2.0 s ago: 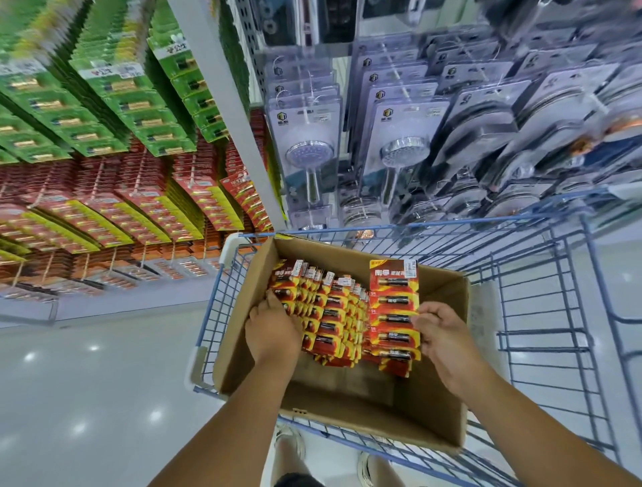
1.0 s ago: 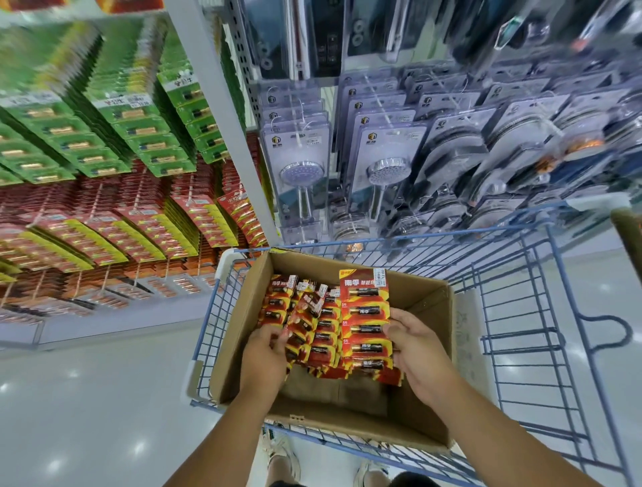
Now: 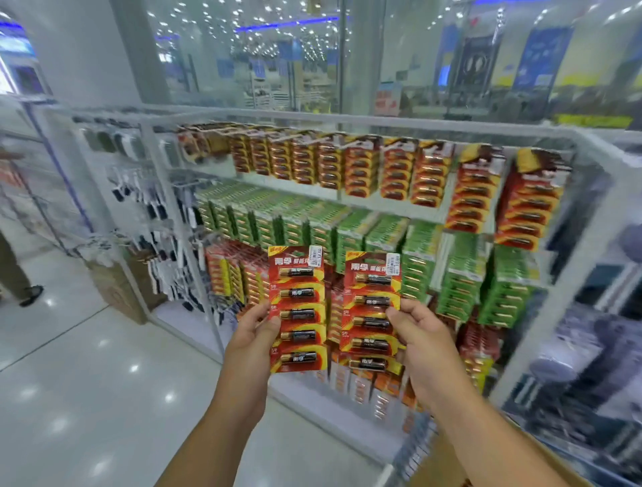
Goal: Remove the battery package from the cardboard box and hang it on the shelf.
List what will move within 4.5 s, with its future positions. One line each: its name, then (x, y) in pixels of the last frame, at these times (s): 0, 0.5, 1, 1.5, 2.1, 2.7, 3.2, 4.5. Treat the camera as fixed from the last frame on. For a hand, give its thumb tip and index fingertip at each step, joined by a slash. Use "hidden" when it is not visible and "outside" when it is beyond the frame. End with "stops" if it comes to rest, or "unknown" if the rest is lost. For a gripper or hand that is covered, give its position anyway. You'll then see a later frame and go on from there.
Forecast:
red and yellow battery pack: (371, 312) (257, 238) (242, 179) (211, 158) (217, 162) (250, 156) (258, 154) hidden
red and yellow battery pack: (297, 308) (193, 232) (197, 177) (187, 154) (202, 162) (230, 151) (238, 152) hidden
left hand: (275, 317)/(275, 301) (172, 235)/(175, 223) (181, 178)/(184, 171) (176, 155)/(180, 149) (194, 159)/(196, 156) (222, 153)/(225, 152) (228, 154)/(231, 155) (306, 268)/(314, 260)
right hand: (388, 310)/(382, 308) (269, 231)/(266, 229) (251, 176)/(248, 175) (217, 155)/(217, 154) (223, 159)/(221, 159) (255, 153)/(258, 154) (263, 152)/(266, 155) (327, 316)/(345, 320)

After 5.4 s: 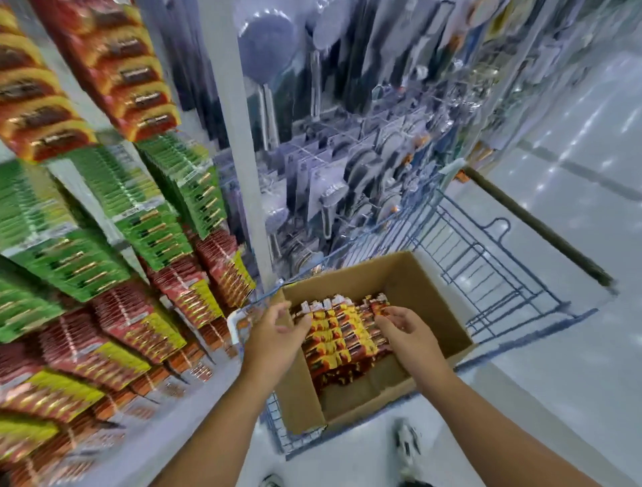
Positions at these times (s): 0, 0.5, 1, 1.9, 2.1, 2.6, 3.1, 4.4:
red and yellow battery pack: hidden hidden (352, 328) (369, 306) (372, 286) (282, 290) hidden hidden
red and yellow battery pack: hidden hidden (309, 331) (327, 338) (324, 322) (193, 383) hidden hidden
left hand: (306, 310)/(290, 299) (334, 316)/(311, 314) (322, 336)/(298, 336) (346, 332)/(302, 334) (339, 308)/(291, 312) (227, 344)/(97, 380) unknown
right hand: (374, 313)/(380, 308) (365, 308)/(362, 309) (346, 322)/(350, 320) (369, 305)/(367, 303) (372, 286)/(368, 285) (288, 291)/(278, 286) unknown

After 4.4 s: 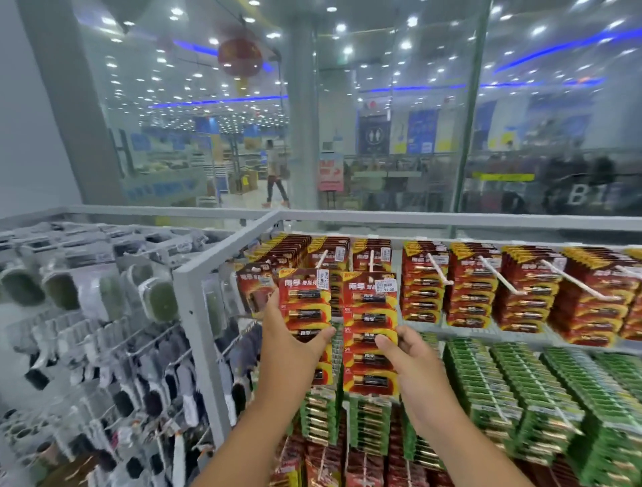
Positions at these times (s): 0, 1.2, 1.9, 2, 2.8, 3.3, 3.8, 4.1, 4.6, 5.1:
red and yellow battery pack: (370, 334) (374, 293) (373, 287) stops
red and yellow battery pack: (306, 326) (327, 287) stops
left hand: (336, 321)/(277, 283) (348, 286)/(303, 261) (349, 317)/(312, 297) (354, 330)/(322, 311) outside unknown
right hand: (376, 331)/(375, 322) (377, 286)/(382, 290) (383, 309)/(397, 306) (389, 324)/(405, 318) outside unknown

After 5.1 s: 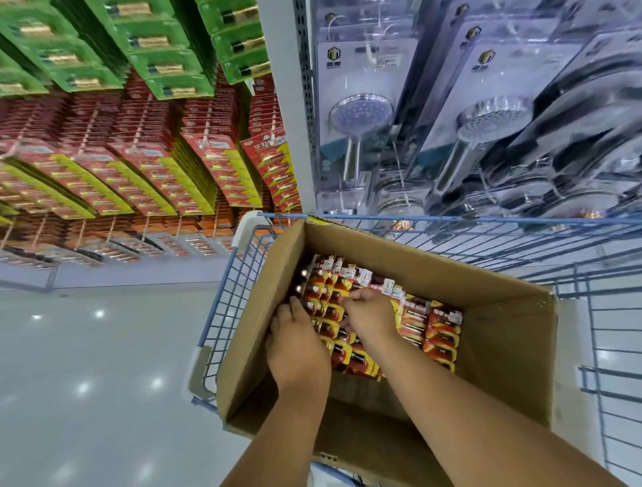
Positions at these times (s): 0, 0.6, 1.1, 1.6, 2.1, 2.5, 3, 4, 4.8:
red and yellow battery pack: (367, 326) (378, 324) (385, 330) (416, 328) (298, 236) hidden hidden hidden outside
red and yellow battery pack: hidden (307, 312) (311, 317) (321, 324) (27, 300) hidden hidden hidden outside
left hand: (310, 323)/(289, 288) (319, 314)/(308, 305) (324, 321)/(294, 306) (332, 332)/(321, 320) (46, 310)/(21, 265) unknown
right hand: (344, 298)/(345, 300) (402, 308)/(394, 305) (388, 318)/(389, 311) (416, 310)/(416, 304) (278, 219)/(282, 203) unknown

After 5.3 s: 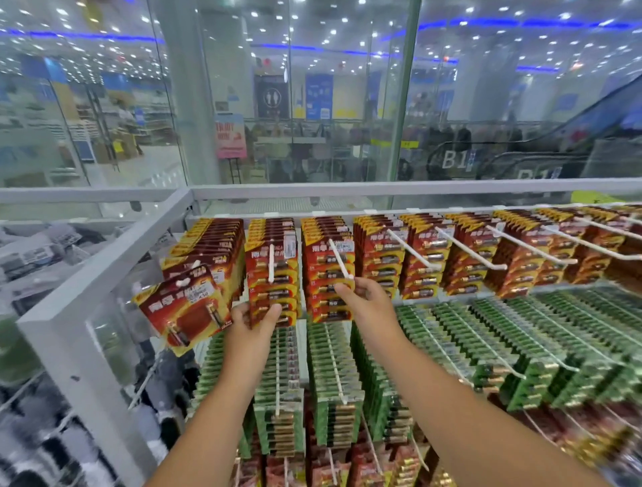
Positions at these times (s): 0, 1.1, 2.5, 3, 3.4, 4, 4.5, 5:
red and yellow battery pack: (329, 280) hidden hidden hidden hidden hidden hidden (319, 262)
red and yellow battery pack: (273, 281) hidden hidden hidden hidden hidden hidden (264, 271)
left hand: (276, 301)/(256, 302) outside outside outside outside outside outside outside
right hand: (337, 278)/(348, 278) outside outside outside outside outside outside outside

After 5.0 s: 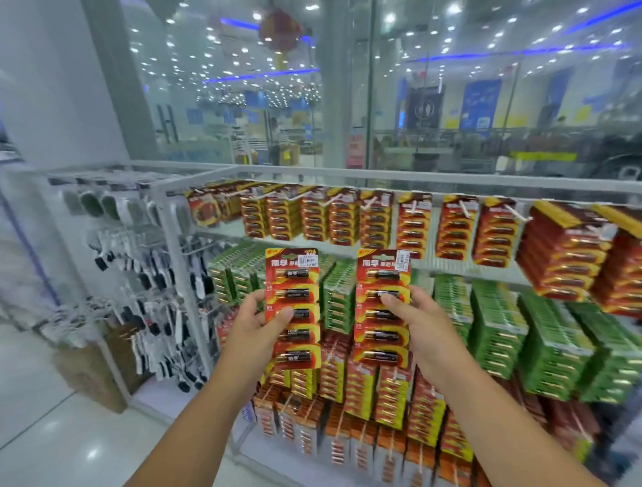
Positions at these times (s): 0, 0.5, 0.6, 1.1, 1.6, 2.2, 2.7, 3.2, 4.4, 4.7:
red and yellow battery pack: (382, 308) (293, 247) (282, 236) (251, 223) (244, 222) (259, 217) (272, 215) (272, 214) hidden hidden
red and yellow battery pack: (293, 308) (240, 253) (233, 242) (215, 219) (212, 218) (236, 215) (246, 214) (246, 213) hidden hidden
left hand: (290, 307)/(281, 293) (237, 249)/(231, 242) (231, 240)/(224, 234) (215, 212)/(210, 210) (210, 211)/(213, 209) (237, 210)/(237, 210) (245, 216)/(242, 217) (251, 238)/(249, 236) outside outside
right hand: (382, 294)/(381, 284) (290, 232)/(292, 229) (276, 217)/(287, 220) (250, 209)/(260, 206) (249, 217)/(253, 213) (263, 212)/(265, 214) (273, 211)/(287, 216) (282, 236)/(295, 237) outside outside

